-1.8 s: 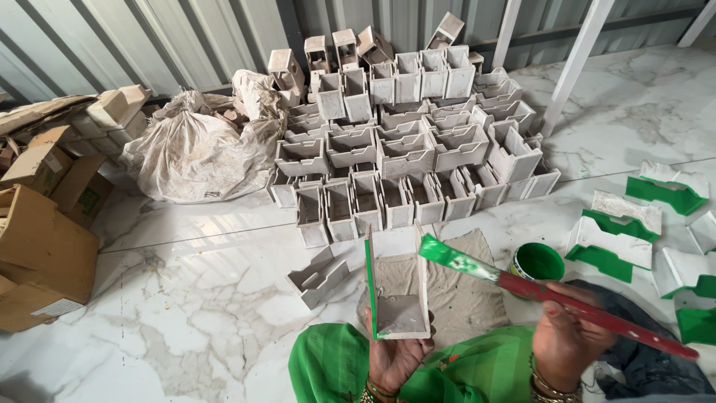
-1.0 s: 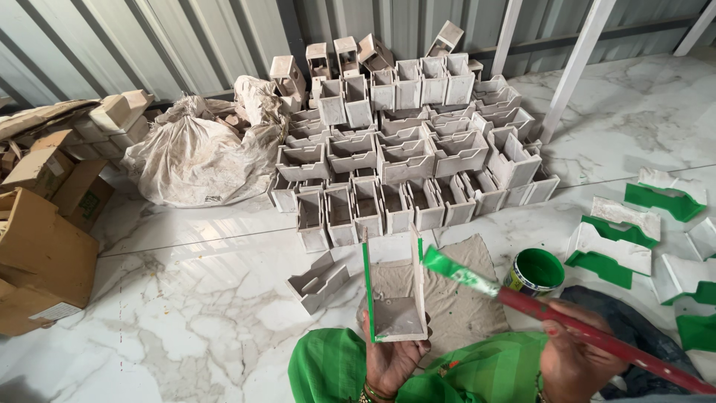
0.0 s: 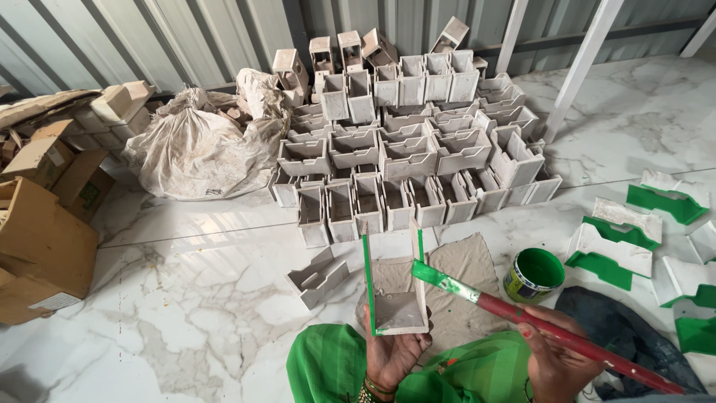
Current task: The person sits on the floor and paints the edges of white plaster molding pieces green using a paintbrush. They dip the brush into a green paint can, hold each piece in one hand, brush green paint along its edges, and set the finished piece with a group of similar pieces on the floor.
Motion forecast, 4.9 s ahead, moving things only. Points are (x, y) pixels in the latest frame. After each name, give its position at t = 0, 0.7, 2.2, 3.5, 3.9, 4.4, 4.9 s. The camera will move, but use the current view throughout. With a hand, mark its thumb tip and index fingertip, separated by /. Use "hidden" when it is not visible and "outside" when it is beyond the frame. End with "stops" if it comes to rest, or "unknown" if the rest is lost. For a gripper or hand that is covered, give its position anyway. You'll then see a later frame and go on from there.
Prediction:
red-handled paintbrush: (543, 327) (519, 331) (546, 321) (525, 330) (528, 334) (531, 333) (541, 343)
U-shaped white molding piece with green edges: (396, 293) (389, 286) (384, 288) (378, 284) stops
left hand: (363, 306)/(412, 297) (365, 300)/(419, 298) (355, 302)/(407, 292) (345, 300)/(394, 289) (348, 303)/(396, 292) (343, 302)/(388, 289) (341, 304)/(388, 290)
right hand: (526, 325)/(538, 315) (516, 337)/(530, 322) (533, 319)/(541, 312) (510, 335)/(521, 336) (512, 341)/(524, 340) (523, 348)/(529, 343) (532, 354)/(538, 347)

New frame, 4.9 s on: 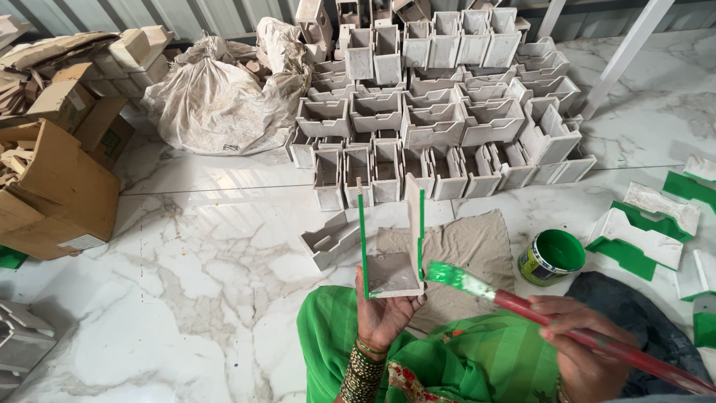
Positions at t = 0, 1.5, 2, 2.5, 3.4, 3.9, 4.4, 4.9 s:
red-handled paintbrush: (556, 325) (533, 327) (498, 322) (475, 326) (474, 327) (465, 324) (462, 325) (474, 339)
U-shaped white molding piece with green edges: (392, 253) (381, 243) (372, 236) (370, 234) (369, 232) (374, 232) stops
right hand: (545, 334)/(552, 328) (526, 339)/(535, 328) (498, 341)/(512, 331) (484, 357)/(497, 348) (487, 359)/(499, 352) (469, 356)/(478, 346) (473, 359)/(479, 351) (495, 370)/(499, 355)

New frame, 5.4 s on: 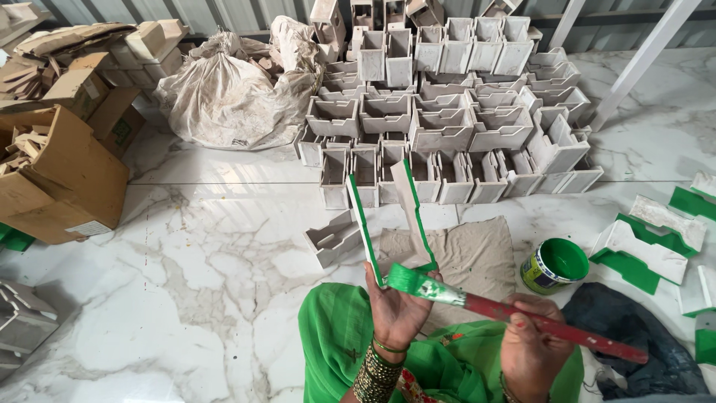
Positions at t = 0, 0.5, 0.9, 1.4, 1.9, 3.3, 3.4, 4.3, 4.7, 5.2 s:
red-handled paintbrush: (509, 313) (526, 332) (548, 336) (654, 331) (590, 273) (619, 314) (604, 310) (462, 338) (461, 340) (467, 333)
U-shaped white molding piece with green edges: (394, 229) (394, 230) (387, 234) (378, 238) (359, 242) (377, 232) (377, 226) (377, 219) (375, 218) (370, 218)
left hand: (361, 263)/(404, 265) (367, 269)/(414, 259) (360, 268)/(407, 257) (358, 268)/(401, 258) (343, 269)/(381, 255) (354, 265)/(399, 258) (358, 265)/(404, 255) (358, 263)/(402, 233) (357, 263)/(399, 233) (355, 264)/(396, 236)
right hand: (517, 319)/(524, 308) (525, 331)/(537, 328) (541, 330)/(553, 330) (634, 321)/(657, 319) (579, 261)/(592, 266) (624, 303)/(636, 303) (601, 308)/(612, 306) (496, 385)/(510, 365) (497, 383)/(500, 362) (503, 381)/(512, 354)

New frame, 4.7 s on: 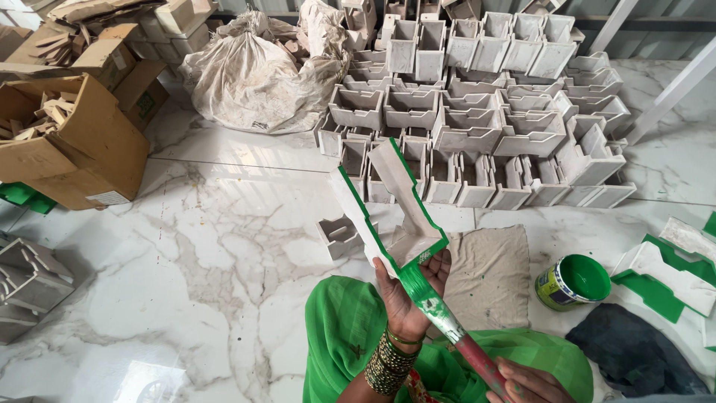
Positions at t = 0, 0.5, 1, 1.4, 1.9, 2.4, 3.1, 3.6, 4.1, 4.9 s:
red-handled paintbrush: (468, 347) (474, 341) (472, 326) (469, 325) (523, 340) (560, 334) (574, 339) (617, 364) (655, 364) (608, 286)
U-shaped white molding piece with green edges: (394, 216) (388, 215) (391, 215) (389, 215) (394, 215) (414, 217) (418, 228) (403, 220) (407, 239) (377, 254)
left hand: (371, 260)/(417, 233) (368, 261)/(413, 236) (370, 260)/(417, 236) (370, 259)/(423, 236) (371, 256)/(410, 231) (422, 267)/(368, 240) (434, 269)/(373, 238) (373, 254)/(384, 239) (374, 257)/(410, 244) (364, 257)/(400, 248)
right hand: (501, 395)/(506, 375) (507, 393)/(520, 368) (499, 382)/(524, 372) (497, 380)/(522, 369) (557, 394)/(533, 354) (593, 373)/(548, 350) (588, 362)/(580, 336) outside (631, 354)/(657, 360) (592, 269)/(603, 276)

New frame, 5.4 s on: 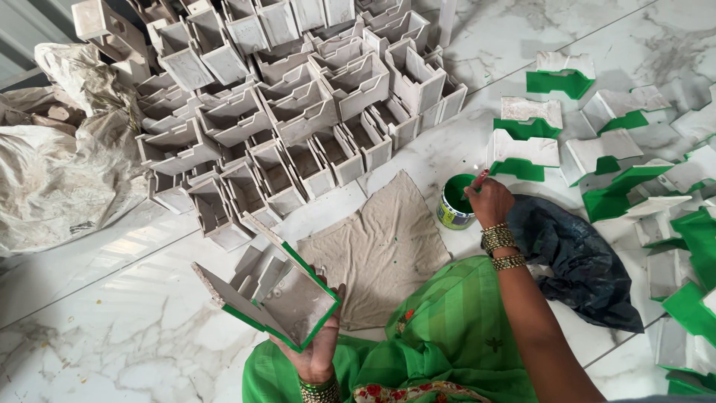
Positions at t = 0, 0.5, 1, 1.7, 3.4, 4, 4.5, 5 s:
red-handled paintbrush: (477, 184) (514, 216) (474, 208) (471, 207) (468, 208) (468, 207) (467, 205) (487, 220)
U-shaped white molding piece with green edges: (274, 293) (278, 290) (246, 301) (252, 296) (255, 289) (256, 284) (256, 288) (248, 308)
left hand: (260, 311)/(291, 273) (260, 327)/(274, 298) (227, 337)/(246, 291) (233, 335)/(252, 289) (238, 331)/(257, 289) (237, 329)/(258, 286) (241, 330)/(259, 291) (241, 345)/(252, 310)
right hand: (459, 179)/(471, 181) (503, 199)/(513, 191) (462, 204)/(463, 193) (468, 204)/(458, 192) (452, 198)/(450, 186) unknown

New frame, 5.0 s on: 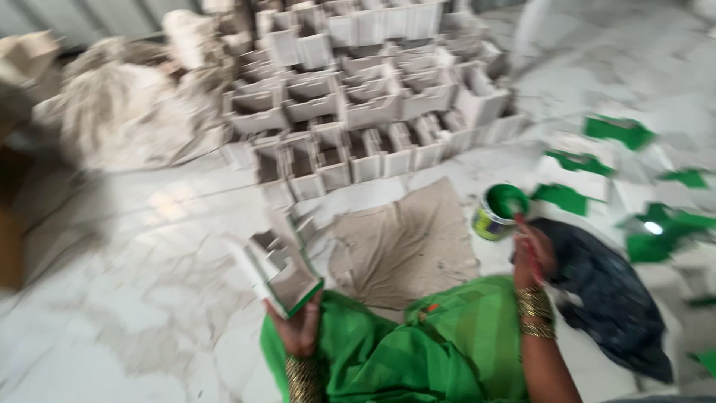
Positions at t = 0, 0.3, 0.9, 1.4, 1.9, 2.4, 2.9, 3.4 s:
red-handled paintbrush: (526, 237) (525, 247) (545, 249) (406, 323) (373, 324) (375, 321) (374, 316) (377, 314)
U-shaped white molding piece with green edges: (277, 269) (275, 271) (306, 260) (304, 270) (328, 280) stops
left hand: (263, 299)/(279, 272) (259, 304)/(274, 271) (296, 286)/(301, 264) (290, 297)/(313, 260) (301, 302)/(316, 300) (305, 298)/(320, 277) (308, 302)/(320, 292) (310, 302)/(322, 281)
right hand: (516, 225)/(519, 213) (511, 232)/(522, 218) (533, 233)/(547, 226) (429, 352)/(433, 332) (378, 340)/(378, 324) (381, 337)/(381, 321) (373, 327)/(373, 312) (375, 323)/(375, 306)

